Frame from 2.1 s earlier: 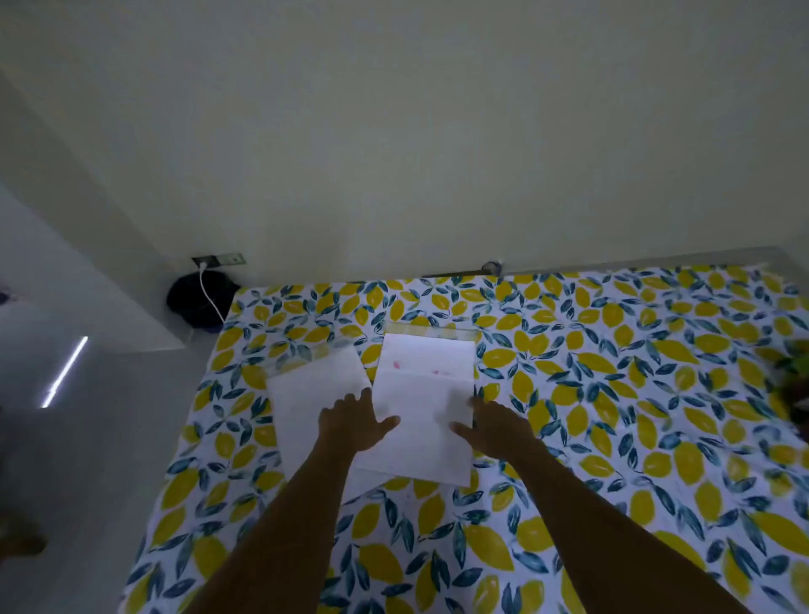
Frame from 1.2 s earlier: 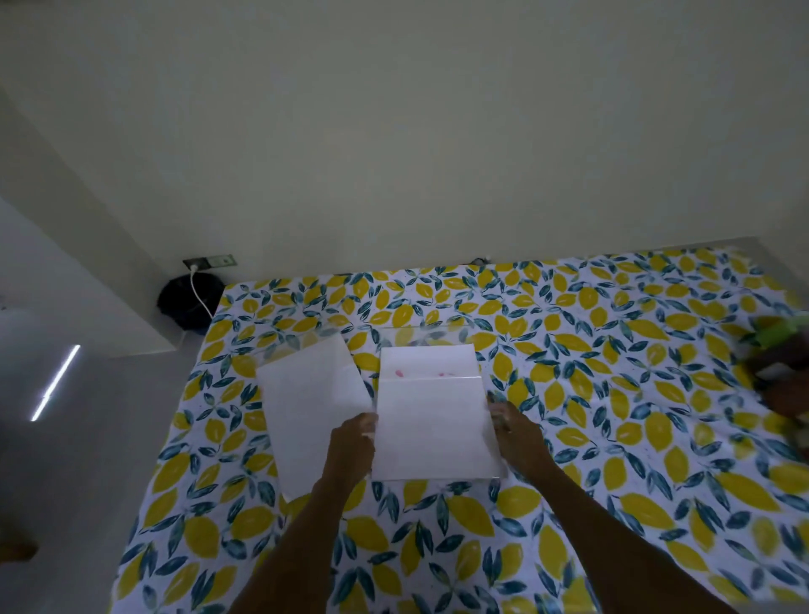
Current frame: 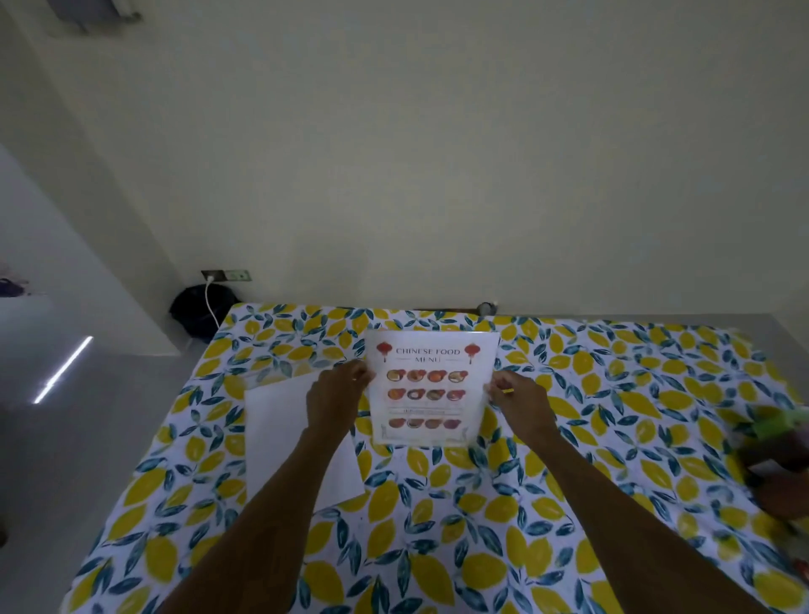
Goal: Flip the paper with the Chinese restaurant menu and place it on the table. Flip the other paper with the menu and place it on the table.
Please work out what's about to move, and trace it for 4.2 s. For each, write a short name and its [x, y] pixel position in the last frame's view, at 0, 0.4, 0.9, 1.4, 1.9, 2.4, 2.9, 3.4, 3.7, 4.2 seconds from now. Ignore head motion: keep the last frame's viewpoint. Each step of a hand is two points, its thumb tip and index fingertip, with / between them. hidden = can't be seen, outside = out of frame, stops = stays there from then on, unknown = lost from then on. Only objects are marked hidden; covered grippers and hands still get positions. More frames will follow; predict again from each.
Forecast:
Thai food menu with dish photos: [291, 437] [291, 437] [291, 437] [291, 437] [291, 437] [281, 486] [271, 513] [284, 405] [290, 387] [293, 386]
left hand: [369, 369]/[365, 376] [371, 367]/[365, 372] [316, 411]/[310, 397] [220, 471]/[213, 462] [251, 453]/[242, 449] [211, 497]/[229, 480] [195, 519]/[212, 497] [218, 406]/[202, 425] [229, 387]/[222, 403] [232, 384]/[228, 398]
right hand: [488, 385]/[491, 388] [484, 382]/[487, 388] [452, 417]/[465, 411] [325, 457]/[337, 443] [331, 450]/[343, 427] [339, 490]/[330, 471] [331, 520]/[321, 501] [339, 405]/[346, 421] [346, 385]/[347, 400] [345, 379]/[349, 392]

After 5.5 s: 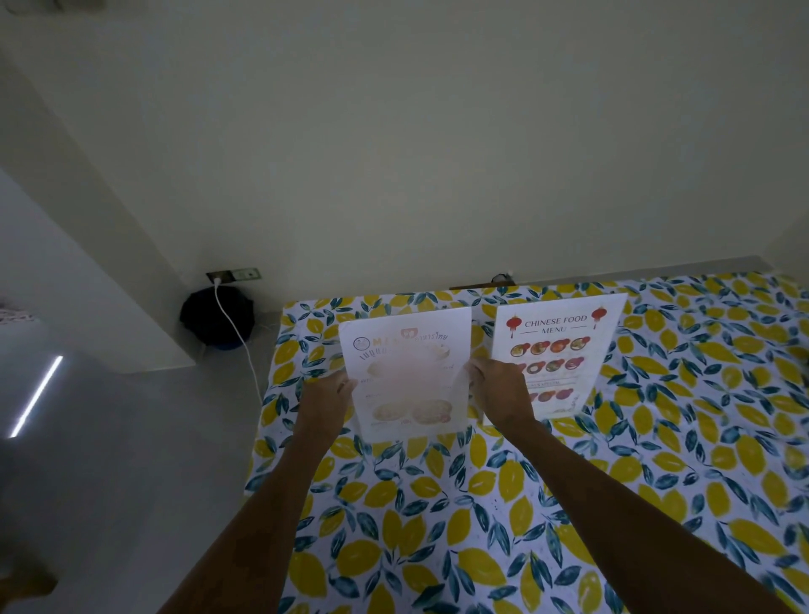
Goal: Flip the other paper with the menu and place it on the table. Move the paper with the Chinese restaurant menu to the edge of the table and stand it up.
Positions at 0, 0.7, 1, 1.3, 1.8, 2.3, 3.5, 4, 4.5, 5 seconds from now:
Chinese food menu with red lanterns: [551, 357] [551, 357] [551, 357] [551, 357] [551, 357] [557, 356] [806, 227] [801, 225] [783, 230] [796, 228]
left hand: [351, 380]/[348, 393] [369, 418]/[343, 383] [391, 446]/[369, 408] [444, 444]/[422, 407] [517, 388]/[485, 366] [516, 375]/[503, 373] [780, 243]/[771, 239] [777, 237]/[771, 238] [756, 246]/[748, 251] [775, 249]/[737, 244]
right hand: [473, 364]/[474, 377] [473, 394]/[477, 378] [506, 437]/[506, 424] [565, 434]/[561, 421] [608, 391]/[611, 372] [609, 378]/[626, 385] outside outside outside outside

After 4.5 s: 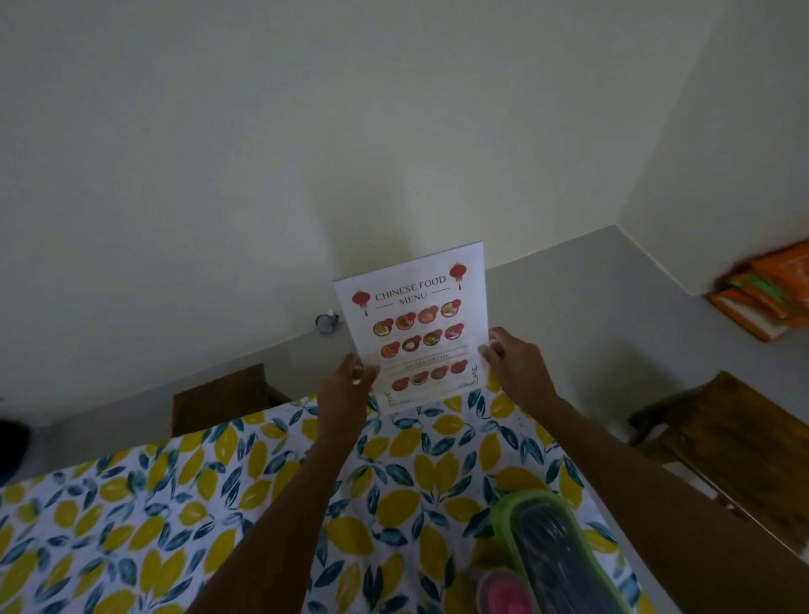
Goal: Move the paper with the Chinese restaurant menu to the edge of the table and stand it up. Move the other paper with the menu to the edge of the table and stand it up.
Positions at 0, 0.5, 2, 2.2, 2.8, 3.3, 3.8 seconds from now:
left hand: [374, 368]/[367, 376] [372, 385]/[343, 373] outside outside outside outside outside
right hand: [483, 345]/[489, 350] [474, 354]/[494, 339] outside outside outside outside outside

